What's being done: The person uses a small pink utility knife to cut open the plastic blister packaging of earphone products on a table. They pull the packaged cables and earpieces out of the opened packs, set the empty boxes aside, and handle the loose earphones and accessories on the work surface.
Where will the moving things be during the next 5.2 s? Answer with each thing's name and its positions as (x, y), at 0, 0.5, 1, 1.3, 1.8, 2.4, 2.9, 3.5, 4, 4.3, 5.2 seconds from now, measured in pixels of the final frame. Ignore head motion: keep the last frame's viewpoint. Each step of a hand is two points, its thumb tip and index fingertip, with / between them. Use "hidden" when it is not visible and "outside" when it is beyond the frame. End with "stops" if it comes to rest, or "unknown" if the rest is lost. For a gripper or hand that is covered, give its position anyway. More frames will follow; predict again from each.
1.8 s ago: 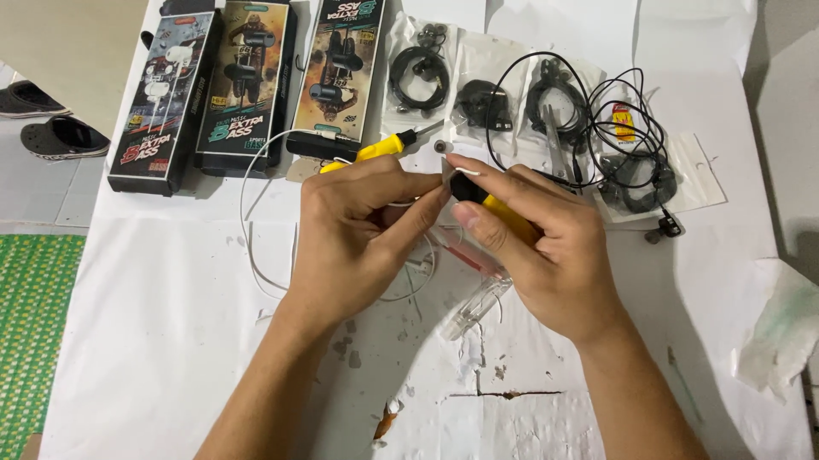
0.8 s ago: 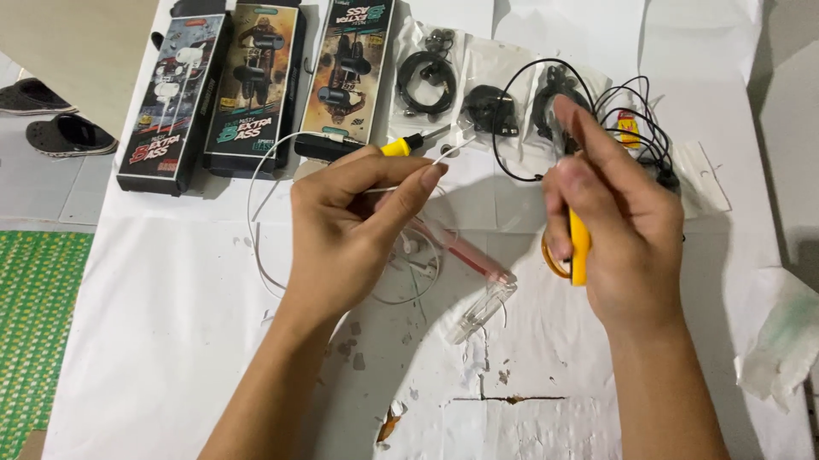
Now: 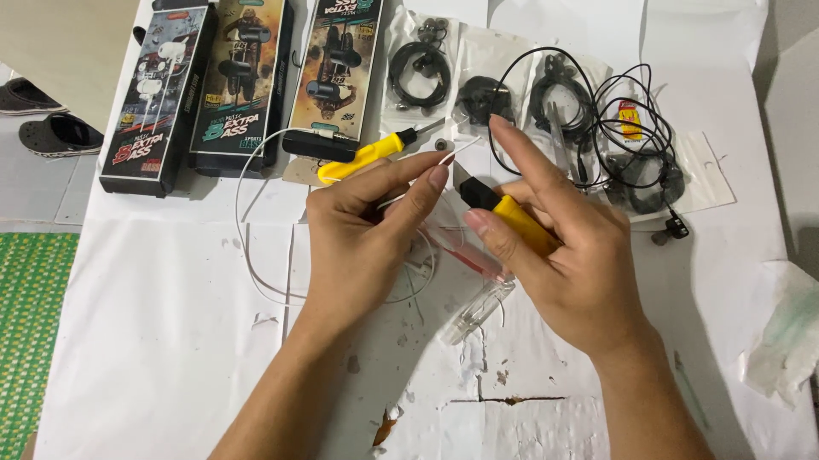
yellow and black utility knife: (513, 215) (515, 218) (517, 213) (517, 222) (513, 223) (511, 225) (509, 223) (509, 224) (500, 226) (499, 224) (493, 226)
white wired earphones: (393, 201) (399, 200) (403, 207) (399, 207) (397, 208) (395, 207) (399, 208) (406, 227) stops
left hand: (440, 182)/(447, 157) (446, 189)/(452, 166) (452, 199)/(456, 177) (447, 192)/(451, 174) (447, 194)/(451, 176) (445, 192)/(449, 176) (445, 193)/(447, 173) (445, 201)/(452, 176) (451, 208)/(455, 178) (450, 209)/(451, 178) (444, 207)/(447, 184)
right hand: (473, 224)/(504, 125) (475, 233)/(500, 132) (477, 227)/(477, 164) (481, 241)/(486, 157) (481, 245)/(479, 164) (481, 247)/(470, 178) (481, 240)/(470, 178) (480, 239)/(472, 163) (481, 238)/(463, 172) (481, 237)/(466, 173) (475, 239)/(461, 177)

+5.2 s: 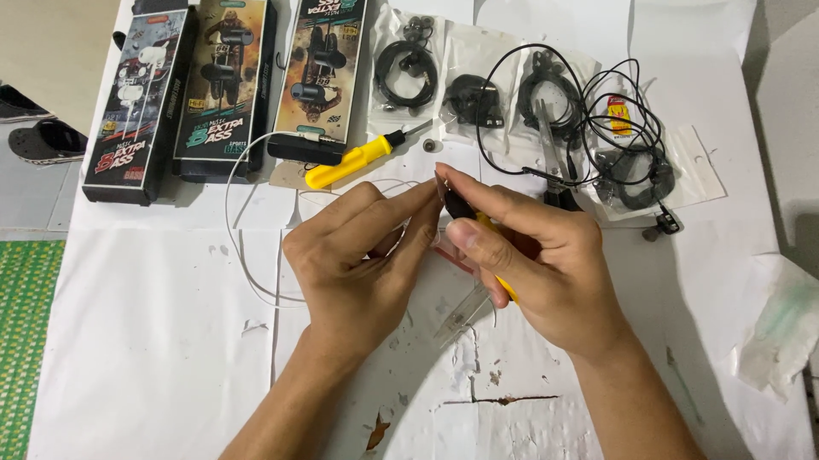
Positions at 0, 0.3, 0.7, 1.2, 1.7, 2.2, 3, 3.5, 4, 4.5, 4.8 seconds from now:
yellow and black utility knife: (484, 226) (487, 229) (492, 231) (484, 234) (490, 233) (491, 222) (488, 230) (489, 230) (497, 237) stops
left hand: (433, 208)/(434, 184) (437, 211)/(439, 184) (444, 209)/(446, 186) (436, 191)/(440, 185) (446, 205)/(447, 165) (446, 205)/(456, 183) (435, 203)/(449, 208) (440, 201)/(449, 208) (446, 206)/(453, 206) stops
right hand: (465, 241)/(449, 176) (466, 241)/(446, 174) (475, 234)/(456, 181) (466, 243)/(448, 182) (474, 227)/(462, 176) (467, 235)/(458, 175) (467, 242)/(449, 176) (471, 238)/(454, 182) (481, 226)/(461, 178) (481, 238)/(464, 159) (478, 242)/(455, 170)

